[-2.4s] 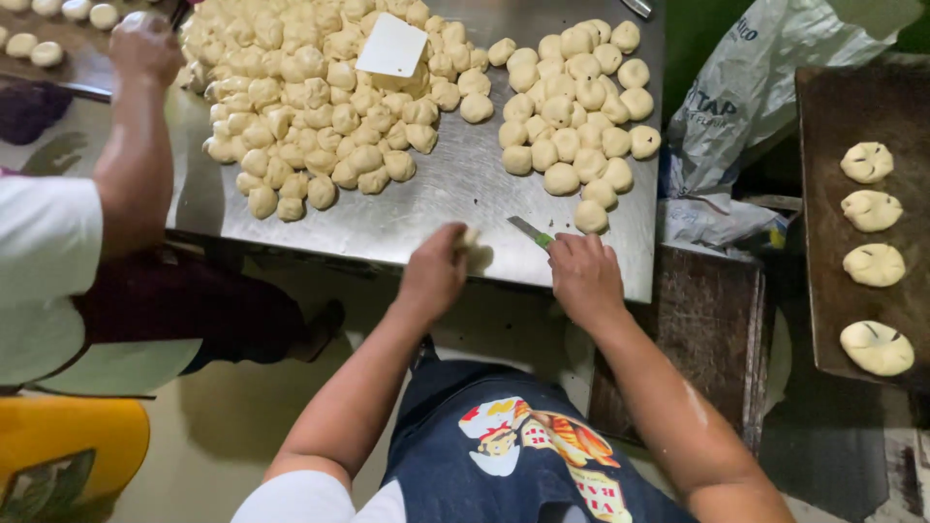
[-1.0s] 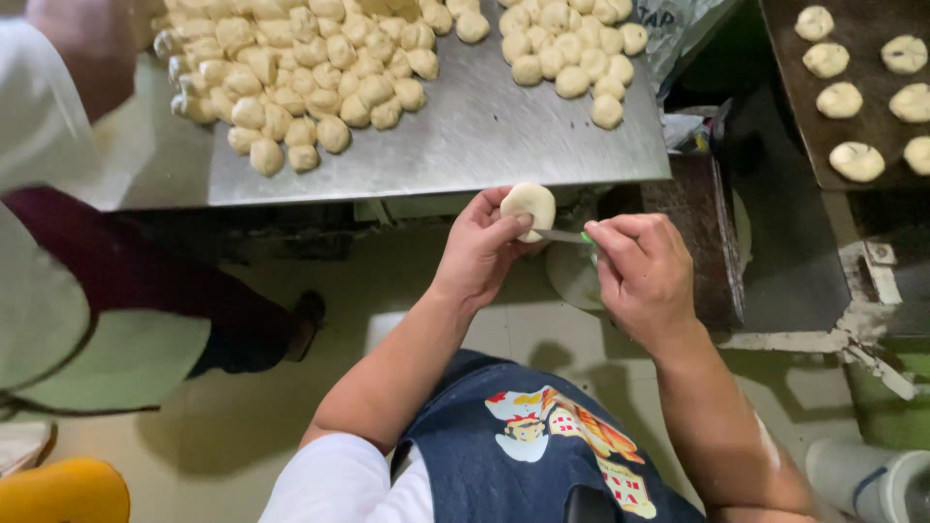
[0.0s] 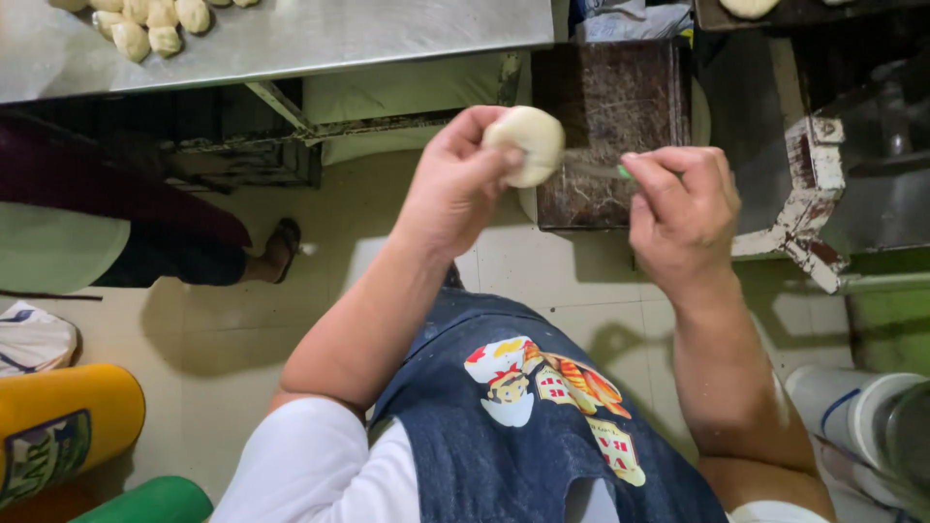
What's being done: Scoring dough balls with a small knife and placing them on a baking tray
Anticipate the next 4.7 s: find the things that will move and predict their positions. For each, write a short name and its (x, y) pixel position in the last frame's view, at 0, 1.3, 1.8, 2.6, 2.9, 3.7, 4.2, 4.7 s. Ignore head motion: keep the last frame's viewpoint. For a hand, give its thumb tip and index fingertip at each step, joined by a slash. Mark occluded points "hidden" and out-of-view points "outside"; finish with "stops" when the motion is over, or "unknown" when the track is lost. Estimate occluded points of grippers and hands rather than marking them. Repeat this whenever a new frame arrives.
small green-handled knife: (613, 171) outside (858, 75) (795, 64) (564, 20) outside (498, 13) (511, 27)
pale dough ball: (525, 145) outside outside outside hidden hidden hidden hidden
pale dough ball: hidden hidden hidden hidden hidden outside (367, 27) (374, 25)
left hand: (520, 153)/(513, 115) outside outside outside outside outside (378, 49)/(354, 17) (368, 37)/(347, 9)
right hand: (646, 174)/(624, 160) outside (863, 85)/(864, 64) (793, 72)/(800, 47) (571, 32)/outside outside (489, 26)/outside (514, 26)/(522, 20)

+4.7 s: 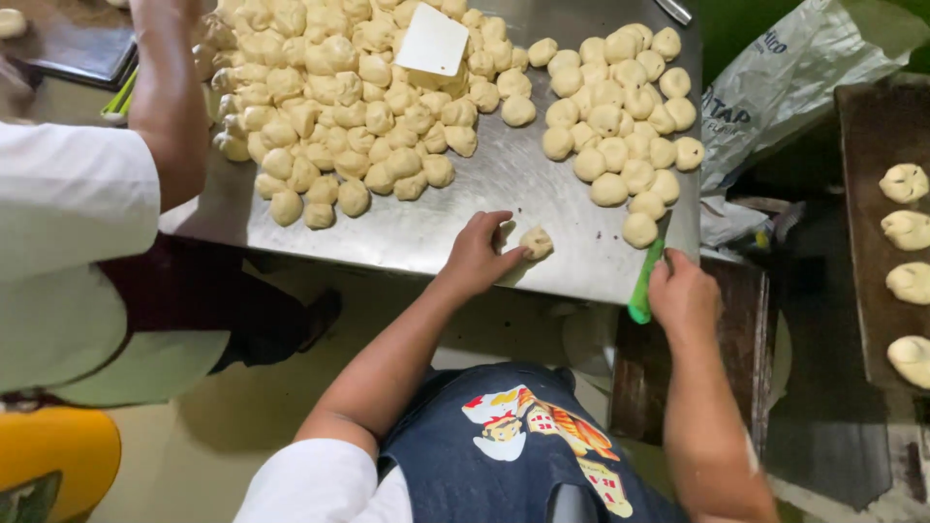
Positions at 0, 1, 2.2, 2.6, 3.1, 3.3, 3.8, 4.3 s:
small green-handled knife: (652, 259) (651, 250) (656, 251) (686, 273) (683, 298) (685, 307) (609, 323) (733, 482)
pale dough ball: (535, 243) (527, 252) (545, 268) (541, 244) (554, 245) (551, 252) (567, 275) (674, 418)
left hand: (528, 255)/(510, 218) (519, 249)/(516, 243) (541, 271)/(542, 254) (549, 261)/(538, 233) (560, 258)/(539, 238) (556, 259)/(543, 240) (565, 282)/(554, 254) (672, 436)/(655, 385)
right hand: (658, 263)/(663, 253) (533, 248)/(537, 247) (627, 278)/(652, 250) (693, 295)/(698, 262) (679, 305)/(680, 292) (683, 315)/(680, 298) (623, 324)/(611, 310) (754, 485)/(737, 472)

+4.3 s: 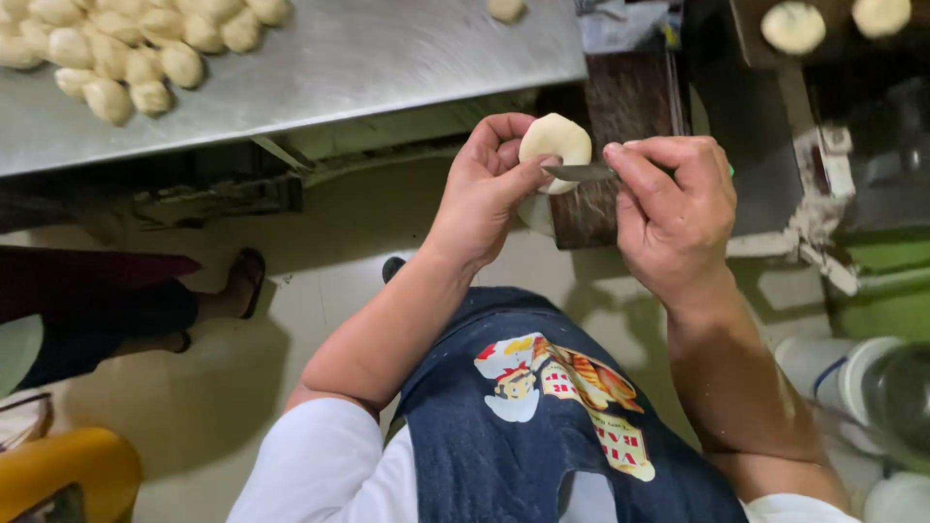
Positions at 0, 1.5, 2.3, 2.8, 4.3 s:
small green-handled knife: (607, 171) (731, 39) outside hidden outside
pale dough ball: (555, 151) (613, 53) outside outside hidden
left hand: (553, 163)/(531, 127) (617, 62)/(630, 21) outside outside (407, 76)/(374, 49)
right hand: (626, 164)/(606, 156) (718, 52)/(695, 48) outside (909, 155)/(925, 142) (456, 49)/(452, 9)

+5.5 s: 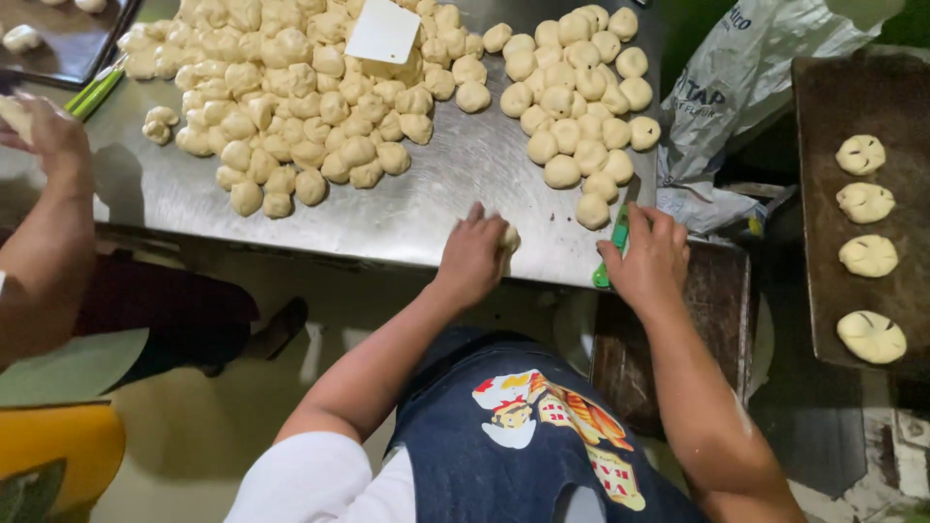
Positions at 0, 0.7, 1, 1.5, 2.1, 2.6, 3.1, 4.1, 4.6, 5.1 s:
small green-handled knife: (620, 232) (679, 268) (595, 315) (523, 351) outside outside (696, 334) outside outside (874, 394)
pale dough ball: (507, 238) (490, 234) (473, 241) (496, 314) (576, 496) (615, 477) (643, 302) outside outside hidden
left hand: (508, 250)/(503, 222) (488, 239)/(477, 221) (467, 247)/(463, 222) (484, 322)/(484, 265) (581, 502)/(581, 455) (622, 496)/(630, 444) (641, 312)/(659, 276) outside outside (569, 91)/(557, 70)
right hand: (603, 247)/(627, 208) (661, 296)/(672, 271) (588, 329)/(596, 314) (548, 364)/(526, 338) outside outside/(734, 519) (749, 343)/(730, 313) outside unknown

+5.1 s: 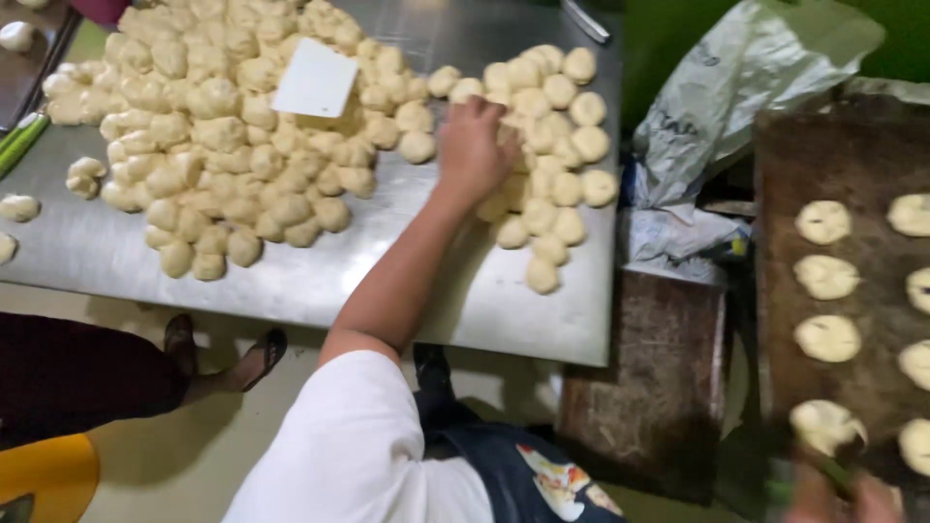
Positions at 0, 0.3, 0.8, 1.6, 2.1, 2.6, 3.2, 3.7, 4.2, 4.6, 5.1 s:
small green-handled knife: (828, 468) (617, 333) (569, 282) (564, 283) (564, 283) (564, 275) (594, 285) (578, 281) (493, 312) (542, 371) (584, 409)
pale dough ball: (417, 147) (417, 147) (418, 159) (425, 279) (425, 288) (425, 278) (426, 267) (425, 288) (380, 211) (474, 309) (482, 344)
left hand: (519, 135)/(506, 113) (397, 91)/(406, 76) (425, 168)/(412, 154) (431, 298)/(428, 261) (410, 291)/(423, 285) (431, 287)/(424, 257) (456, 324)/(431, 267) (425, 287)/(422, 279) (374, 212)/(379, 208) (473, 317)/(471, 289) (482, 352)/(473, 314)
right hand: (804, 440)/(814, 471) (610, 333)/(632, 318) (573, 298)/(583, 278) (433, 291)/(439, 266) (448, 306)/(445, 295) (558, 277)/(578, 243) (584, 302)/(623, 259) (575, 296)/(581, 285) (503, 327)/(498, 302) (563, 375)/(552, 357) (594, 414)/(587, 396)

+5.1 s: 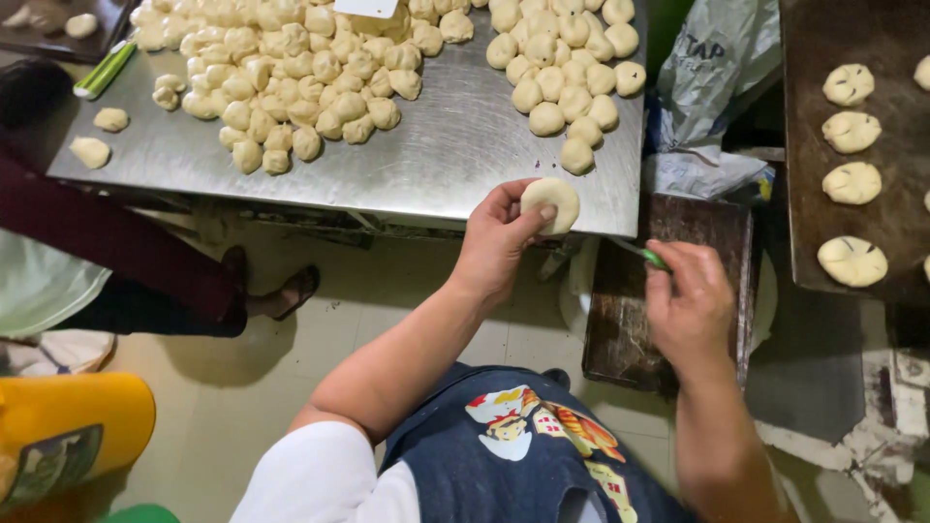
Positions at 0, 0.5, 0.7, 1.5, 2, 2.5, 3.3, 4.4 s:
small green-handled knife: (648, 256) (519, 230) (470, 219) (612, 235) (712, 220) (642, 191) (703, 250) (618, 176)
pale dough ball: (549, 206) (468, 186) (423, 187) (552, 218) (600, 234) (557, 165) (719, 80) outside
left hand: (551, 210)/(538, 185) (472, 193)/(470, 173) (432, 197)/(433, 173) (556, 232)/(547, 188) (593, 240)/(583, 208) (558, 180)/(554, 147) (705, 82)/(741, 53) outside
right hand: (656, 265)/(651, 246) (546, 236)/(527, 216) (496, 225)/(481, 208) (633, 223)/(618, 216) (735, 226)/(716, 208) (671, 185)/(651, 173) (719, 269)/(707, 245) (628, 161)/(630, 153)

